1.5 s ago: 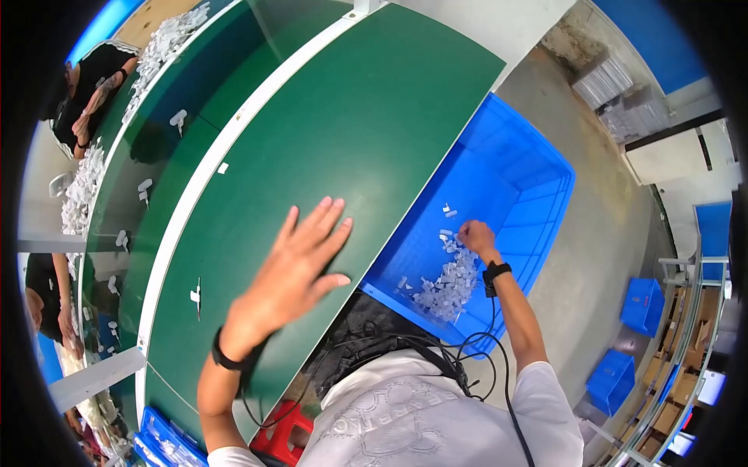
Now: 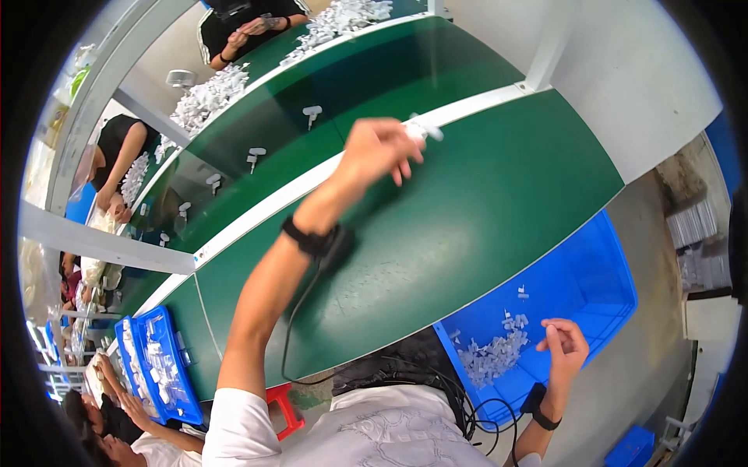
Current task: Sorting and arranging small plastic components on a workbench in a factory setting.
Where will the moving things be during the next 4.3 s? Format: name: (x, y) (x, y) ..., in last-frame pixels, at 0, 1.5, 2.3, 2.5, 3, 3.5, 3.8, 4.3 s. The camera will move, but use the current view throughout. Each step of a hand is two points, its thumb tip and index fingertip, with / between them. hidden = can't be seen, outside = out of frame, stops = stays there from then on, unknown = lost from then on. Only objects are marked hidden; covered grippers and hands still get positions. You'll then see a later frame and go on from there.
small white T-shaped plastic part: (430, 128) (292, 123) stops
small white T-shaped plastic part: hidden (507, 319) (525, 319) (518, 291) (333, 97) (319, 105) stops
left hand: (421, 143)/(420, 150) (453, 288)/(471, 239) (504, 329)/(500, 324) (501, 300)/(498, 298) (345, 113)/(332, 109) (430, 273)/(452, 219) (434, 275)/(452, 219) (456, 281)/(464, 234)
right hand: (548, 329)/(549, 325) (512, 320)/(511, 318) (533, 315)/(526, 314) (550, 300)/(535, 298) (528, 319)/(521, 318) (520, 317)/(523, 316) (513, 321)/(521, 318) (529, 295)/(534, 293)

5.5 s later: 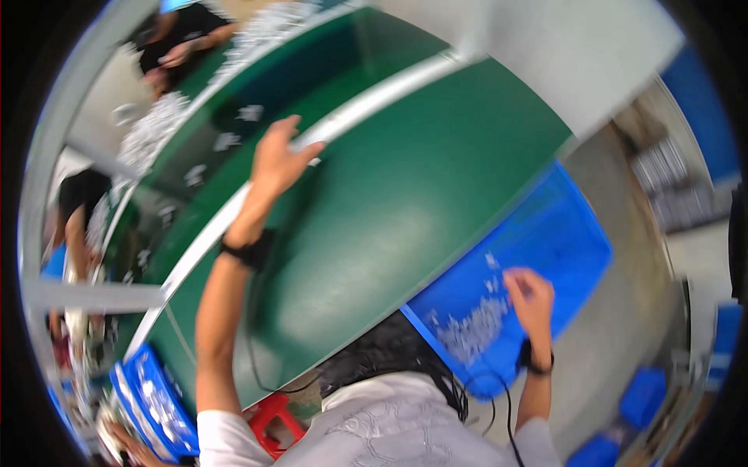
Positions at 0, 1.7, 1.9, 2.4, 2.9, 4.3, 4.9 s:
small white T-shaped plastic part: hidden (347, 412) (258, 291) (131, 233) stops
left hand: (318, 146)/(294, 117) (464, 286)/(462, 286) (399, 195)/(400, 198) (312, 127)/(302, 120) (392, 300)/(416, 243) (473, 291)/(473, 263) (464, 280)/(453, 280)
right hand: (509, 277)/(510, 276) (476, 286)/(480, 274) (497, 278)/(500, 262) (505, 288)/(505, 287) (494, 297)/(496, 297) (505, 277)/(500, 269) (481, 274)/(475, 264)

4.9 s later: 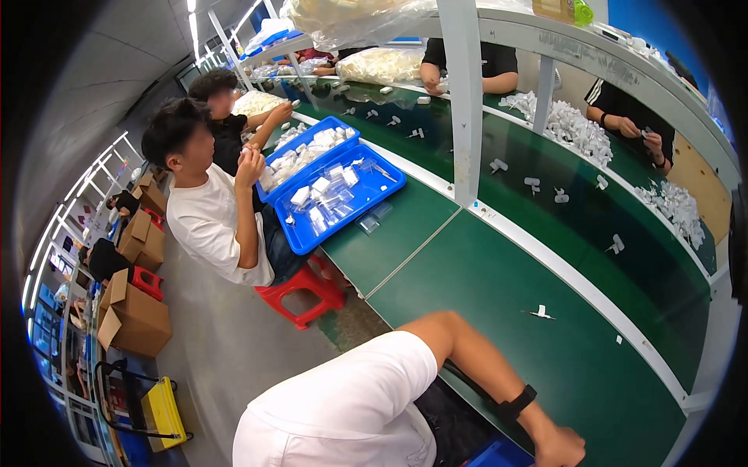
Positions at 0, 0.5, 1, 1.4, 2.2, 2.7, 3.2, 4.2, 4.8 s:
small white T-shaped plastic part: hidden (608, 437) (606, 425) (627, 374) (587, 221) stops
left hand: outside (588, 435)/(586, 436) (589, 426)/(584, 425) (609, 384)/(605, 385) (571, 447)/(587, 429) (537, 465)/(566, 454) (537, 463)/(571, 452) (531, 454)/(576, 451) outside
right hand: outside outside outside outside outside (518, 446)/(519, 446) (524, 429)/(525, 429) outside outside

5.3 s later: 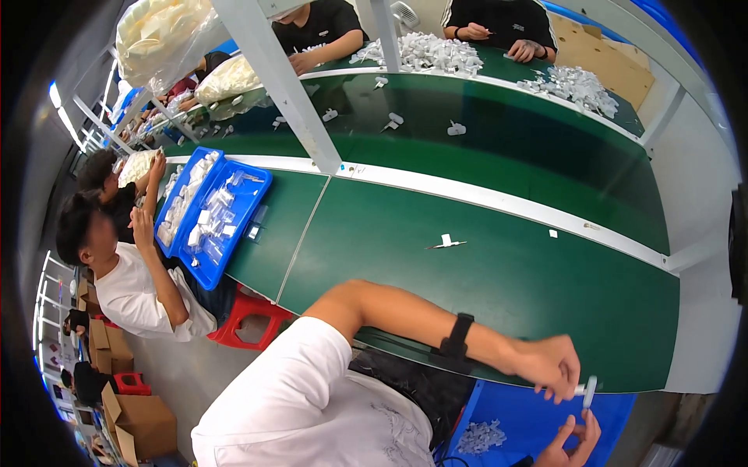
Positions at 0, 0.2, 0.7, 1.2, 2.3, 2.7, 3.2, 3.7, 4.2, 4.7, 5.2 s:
small white T-shaped plastic part: (589, 391) (592, 238) (453, 126) stops
small white T-shaped plastic part: hidden hidden hidden hidden hidden (588, 389) (532, 150) (514, 143) stops
left hand: (567, 390)/(565, 392) (575, 250)/(576, 253) (549, 271)/(565, 250) (509, 377)/(551, 366) (563, 410)/(561, 404) (568, 392)/(565, 392) (541, 168)/(530, 167) (520, 367)/(558, 355) (512, 371)/(543, 356) (534, 370)/(540, 351) (533, 360)/(544, 350)
right hand: (580, 416)/(590, 413) (578, 434)/(585, 430) (549, 417)/(550, 419) (493, 423)/(496, 425) (577, 412)/(587, 414) (572, 419)/(584, 420) (563, 443)/(571, 439) (482, 426)/(485, 425) (483, 396)/(489, 389) (525, 440)/(527, 437) (576, 436)/(578, 431)

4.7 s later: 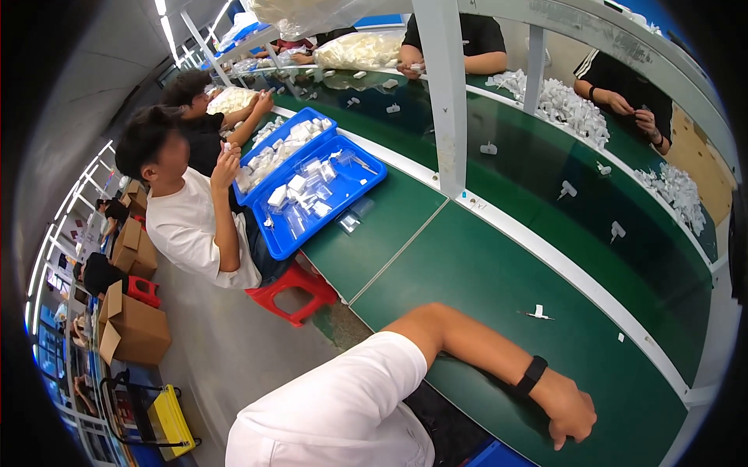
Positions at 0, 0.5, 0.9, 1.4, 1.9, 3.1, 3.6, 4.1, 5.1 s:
small white T-shaped plastic part: hidden hidden hidden hidden hidden (588, 438) (584, 446) (583, 446) (632, 242)
left hand: (552, 451)/(564, 436) (557, 442)/(570, 437) (575, 442)/(573, 437) (597, 458)/(602, 443) (594, 450)/(595, 441) (495, 300)/(525, 259) (308, 124)/(301, 90) (433, 201)/(442, 176) (619, 244)/(618, 248)
right hand: outside outside outside (582, 454)/(585, 448) outside (577, 454)/(599, 445) (573, 458)/(597, 447) (573, 457)/(591, 444) (578, 460)/(587, 442)

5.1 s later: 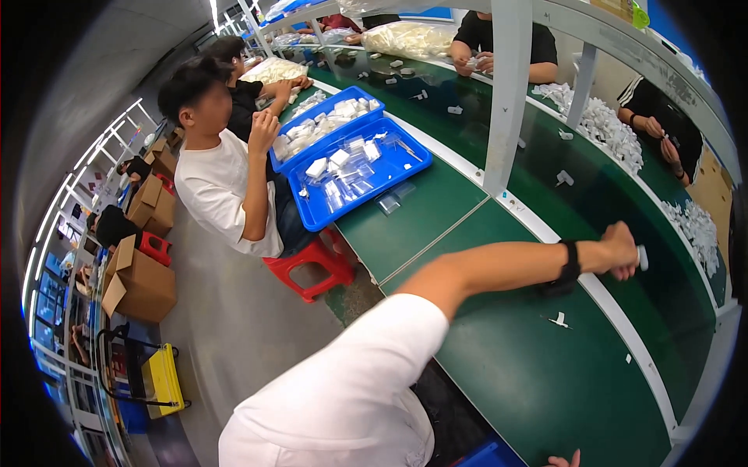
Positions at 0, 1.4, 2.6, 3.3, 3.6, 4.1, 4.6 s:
small white T-shaped plastic part: (642, 258) (577, 190) (577, 190) (577, 190) (577, 190) (577, 190) hidden
small white T-shaped plastic part: hidden hidden hidden hidden hidden (636, 235) (652, 289)
left hand: (628, 260)/(627, 264) (537, 459)/(554, 451) (539, 455)/(554, 456) outside outside (631, 246)/(623, 249) (552, 437)/(590, 435)
right hand: (571, 463)/(580, 447) (539, 402)/(538, 399) (459, 449)/(471, 447) (561, 462)/(578, 455) outside outside outside

